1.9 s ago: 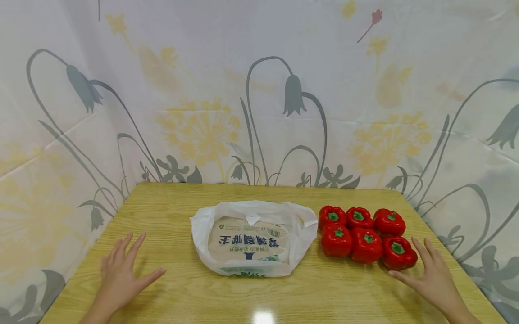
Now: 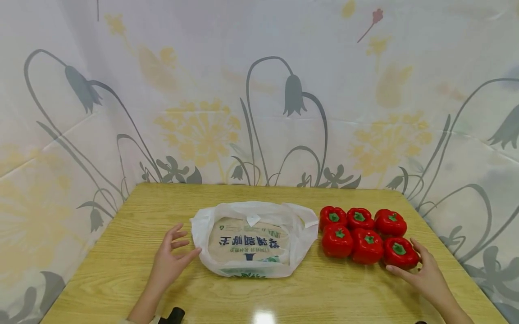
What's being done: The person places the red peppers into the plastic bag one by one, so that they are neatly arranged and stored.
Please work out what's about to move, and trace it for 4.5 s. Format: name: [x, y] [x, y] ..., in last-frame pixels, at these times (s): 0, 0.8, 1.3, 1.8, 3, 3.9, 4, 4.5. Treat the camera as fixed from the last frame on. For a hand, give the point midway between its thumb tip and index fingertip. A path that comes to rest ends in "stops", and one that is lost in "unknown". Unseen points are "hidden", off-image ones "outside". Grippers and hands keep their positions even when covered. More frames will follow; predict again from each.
red bell pepper: [401, 253] [401, 253] [400, 253] [400, 252] [405, 245] [397, 240] [395, 239] [386, 238]
right hand: [402, 250] [401, 248] [401, 247] [401, 247] [406, 240] [398, 235] [395, 234] [385, 231]

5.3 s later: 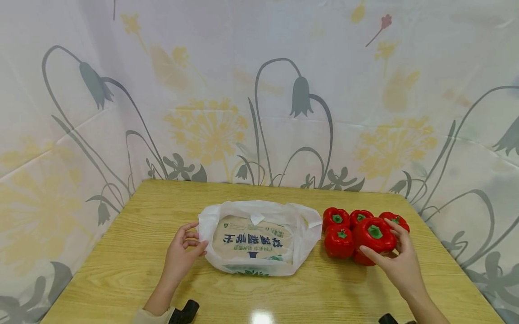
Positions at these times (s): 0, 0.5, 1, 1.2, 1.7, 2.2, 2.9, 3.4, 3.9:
red bell pepper: [374, 236] [364, 235] [350, 234] [346, 234] [332, 231] [322, 230] [314, 222] [303, 215] [289, 210]
right hand: [375, 229] [364, 230] [351, 228] [347, 227] [333, 226] [322, 225] [315, 218] [304, 211] [290, 207]

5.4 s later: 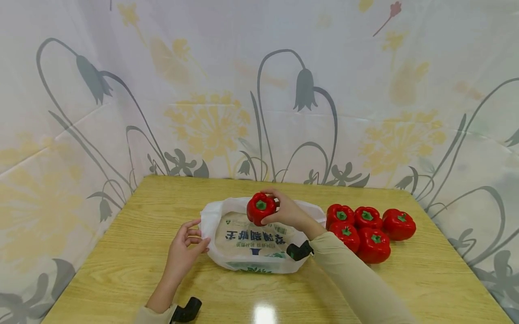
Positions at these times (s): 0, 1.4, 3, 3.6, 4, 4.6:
red bell pepper: [261, 209] [239, 217] stops
right hand: [263, 205] [244, 215] [248, 210] [253, 218] [257, 224] [278, 235]

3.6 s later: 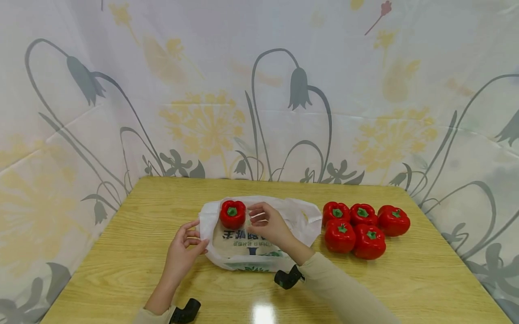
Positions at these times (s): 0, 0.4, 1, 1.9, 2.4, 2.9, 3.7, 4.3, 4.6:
right hand: [250, 218] [254, 224] [275, 234] [307, 242] [325, 240] [341, 239] [357, 238] [367, 237] [369, 237]

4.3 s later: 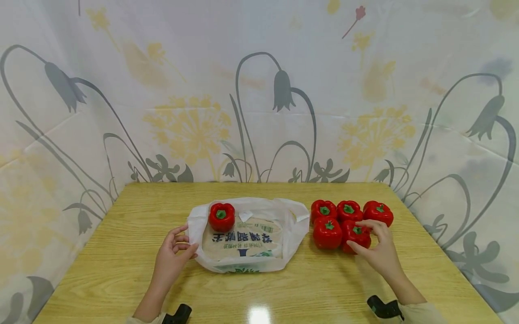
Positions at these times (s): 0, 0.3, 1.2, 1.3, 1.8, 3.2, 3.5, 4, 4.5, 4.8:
red bell pepper: [355, 237] [355, 237] [354, 235] [354, 235] [355, 233] [359, 218] [358, 216] [352, 212] [344, 212] [338, 211]
right hand: [353, 233] [356, 232] [354, 231] [355, 231] [356, 230] [362, 213] [362, 211] [356, 209] [347, 208] [343, 207]

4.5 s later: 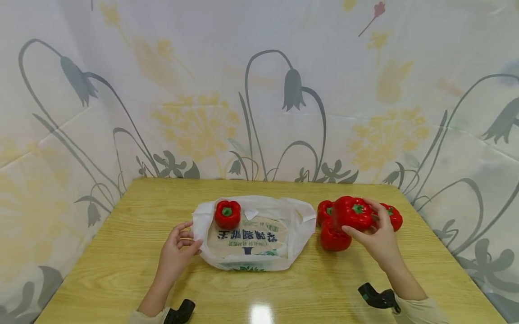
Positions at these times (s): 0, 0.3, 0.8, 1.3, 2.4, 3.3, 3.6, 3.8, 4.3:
red bell pepper: [353, 214] [347, 214] [339, 213] [333, 212] [320, 212] [305, 211] [298, 211] [295, 211] [286, 208]
right hand: [355, 210] [351, 209] [343, 208] [336, 207] [322, 207] [307, 207] [301, 207] [298, 206] [288, 205]

